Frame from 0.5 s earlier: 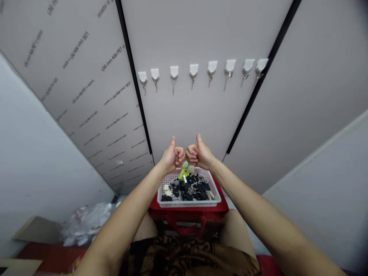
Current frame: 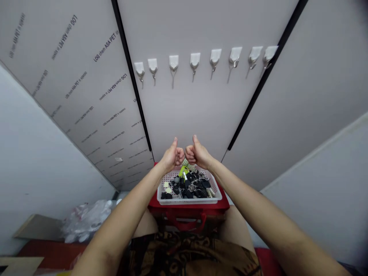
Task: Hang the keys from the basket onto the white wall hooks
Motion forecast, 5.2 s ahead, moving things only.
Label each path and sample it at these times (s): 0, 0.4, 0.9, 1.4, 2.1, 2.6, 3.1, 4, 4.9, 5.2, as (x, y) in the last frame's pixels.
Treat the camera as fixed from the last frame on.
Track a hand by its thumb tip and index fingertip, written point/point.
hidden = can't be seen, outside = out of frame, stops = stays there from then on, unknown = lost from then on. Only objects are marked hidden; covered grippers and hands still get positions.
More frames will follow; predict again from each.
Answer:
black lanyard keychain with green charms: (185, 170) (184, 169) (182, 164) (171, 150) (179, 159) (159, 132) (152, 127) (148, 117) stops
left hand: (176, 140)/(181, 157) (183, 177)/(183, 174) (187, 172)/(187, 168) (171, 146)/(172, 147) (179, 144)/(181, 147) (146, 104)/(154, 109) (142, 93)/(151, 101) (182, 188)/(181, 188) (187, 197)/(186, 194) (190, 200)/(186, 197)
right hand: (193, 137)/(192, 155) (190, 164)/(188, 164) (185, 157)/(185, 155) (183, 160)/(182, 160) (173, 133)/(173, 131) (140, 92)/(145, 93) (135, 86)/(142, 89) (195, 184)/(191, 181) (201, 193)/(197, 191) (200, 191)/(198, 191)

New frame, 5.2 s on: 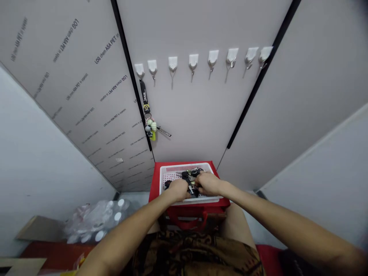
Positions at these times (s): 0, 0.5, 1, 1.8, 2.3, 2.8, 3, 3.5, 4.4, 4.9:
car key fob with leather strap: (193, 187) (183, 168) (190, 167) (160, 104) (161, 111) stops
left hand: (191, 198)/(187, 195) (181, 169)/(179, 172) (162, 178)/(165, 168) (165, 104)/(164, 98) (162, 123)/(164, 116) (176, 185)/(179, 180) (176, 185)/(178, 182) (178, 180)/(181, 182) (192, 185)/(193, 180) (188, 182)/(188, 174)
right hand: (200, 189)/(199, 189) (194, 167)/(191, 176) (188, 154)/(188, 151) (155, 84)/(157, 84) (157, 102)/(157, 103) (190, 182)/(187, 181) (192, 187)/(189, 179) (199, 184)/(194, 180) (202, 180)/(199, 178) (192, 172)/(193, 172)

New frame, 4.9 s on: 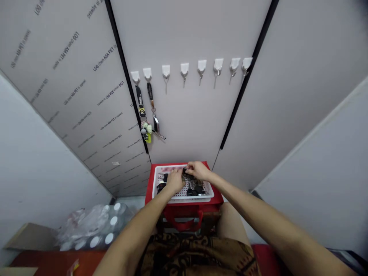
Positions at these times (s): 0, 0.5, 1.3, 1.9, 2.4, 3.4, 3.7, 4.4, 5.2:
brass keys on large ring: (188, 176) (180, 174) (174, 133) (166, 94) (167, 100) stops
bunch of black-headed keys: hidden hidden (161, 180) (161, 180) (161, 180) (176, 170) (179, 163) (173, 159) (183, 95)
left hand: (183, 182)/(183, 173) (177, 167)/(179, 164) (164, 120)/(163, 117) (163, 96)/(166, 86) (173, 172)/(176, 167) (173, 160)/(172, 161) (173, 153)/(170, 153) (173, 144)/(171, 145) (183, 102)/(180, 94)
right hand: (187, 171)/(187, 172) (186, 175)/(184, 170) (176, 118)/(174, 122) (168, 78)/(165, 79) (187, 166)/(184, 166) (176, 169)/(173, 171) (180, 157)/(178, 162) (179, 158)/(179, 159) (187, 88)/(185, 91)

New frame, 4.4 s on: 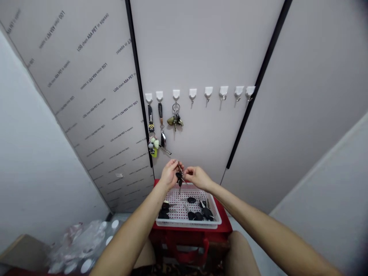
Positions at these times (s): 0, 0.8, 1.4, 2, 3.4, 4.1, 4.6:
bunch of black-headed keys: (179, 178) (191, 116) (192, 112) stops
bunch of black-headed keys: (166, 207) (166, 207) (166, 207) (174, 197) (203, 129) (208, 112) (208, 112)
bunch of black-headed keys: (191, 200) (191, 200) (191, 200) (191, 200) (191, 200) (191, 200) (201, 203)
left hand: (179, 162)/(178, 162) (191, 122)/(189, 115) (187, 146)/(188, 138) (173, 201)/(170, 196) (197, 133)/(191, 130) (198, 150)/(197, 143) (196, 205)/(200, 200)
right hand: (185, 176)/(185, 178) (195, 111)/(194, 113) (201, 114)/(197, 113) (177, 207)/(174, 204) (208, 123)/(207, 126) (216, 117)/(213, 114) (210, 206)/(204, 205)

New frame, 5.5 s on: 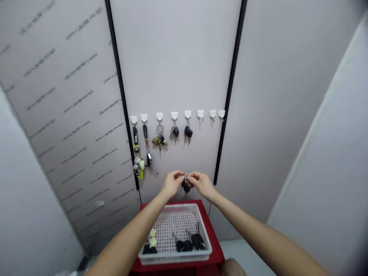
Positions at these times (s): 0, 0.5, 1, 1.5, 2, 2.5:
bunch of black-headed keys: (186, 185) (199, 130) stops
black keys with metal clasp: (197, 240) (197, 240) (197, 240) (192, 234) (190, 199) (191, 196)
left hand: (184, 177)/(186, 175) (200, 147)/(198, 136) (193, 183)/(194, 175) (187, 235)/(190, 236) (190, 209)/(190, 205) (190, 200)/(190, 194)
right hand: (187, 176)/(188, 180) (203, 120)/(203, 124) (206, 138)/(205, 135) (196, 238)/(196, 237) (192, 194)/(194, 196) (192, 198)/(188, 193)

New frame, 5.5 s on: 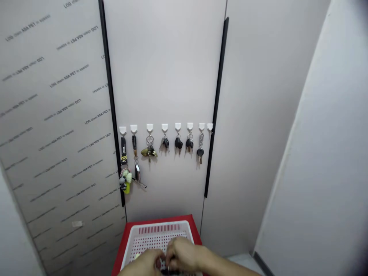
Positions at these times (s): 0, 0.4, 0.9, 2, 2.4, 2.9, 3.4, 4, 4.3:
black lanyard keychain with green charms: (125, 170) (125, 170) (125, 170) (125, 170) (125, 170) (126, 153) (123, 151) (160, 221) (166, 244)
car key fob with leather strap: (137, 163) (137, 163) (137, 163) (137, 163) (137, 163) (137, 159) (132, 145) (159, 251) (165, 259)
brass keys on large ring: (149, 150) (149, 150) (149, 150) (149, 150) (149, 150) (149, 149) (148, 140) (167, 230) (173, 249)
bunch of black-headed keys: (166, 268) (202, 162) (212, 139) (209, 141) stops
left hand: outside/(169, 266) (205, 173)/(204, 165) (213, 149)/(209, 141) (158, 151)/(139, 128) (152, 156)/(135, 135) (137, 161)/(119, 150) (124, 126)/(126, 122) (159, 225)/(163, 221) (161, 250)/(170, 236)
right hand: (172, 267)/(167, 269) (205, 156)/(204, 158) (214, 134)/(214, 134) (164, 151)/(178, 127) (156, 156)/(168, 133) (146, 151)/(151, 145) (139, 128)/(142, 134) (166, 223)/(164, 228) (175, 225)/(173, 228)

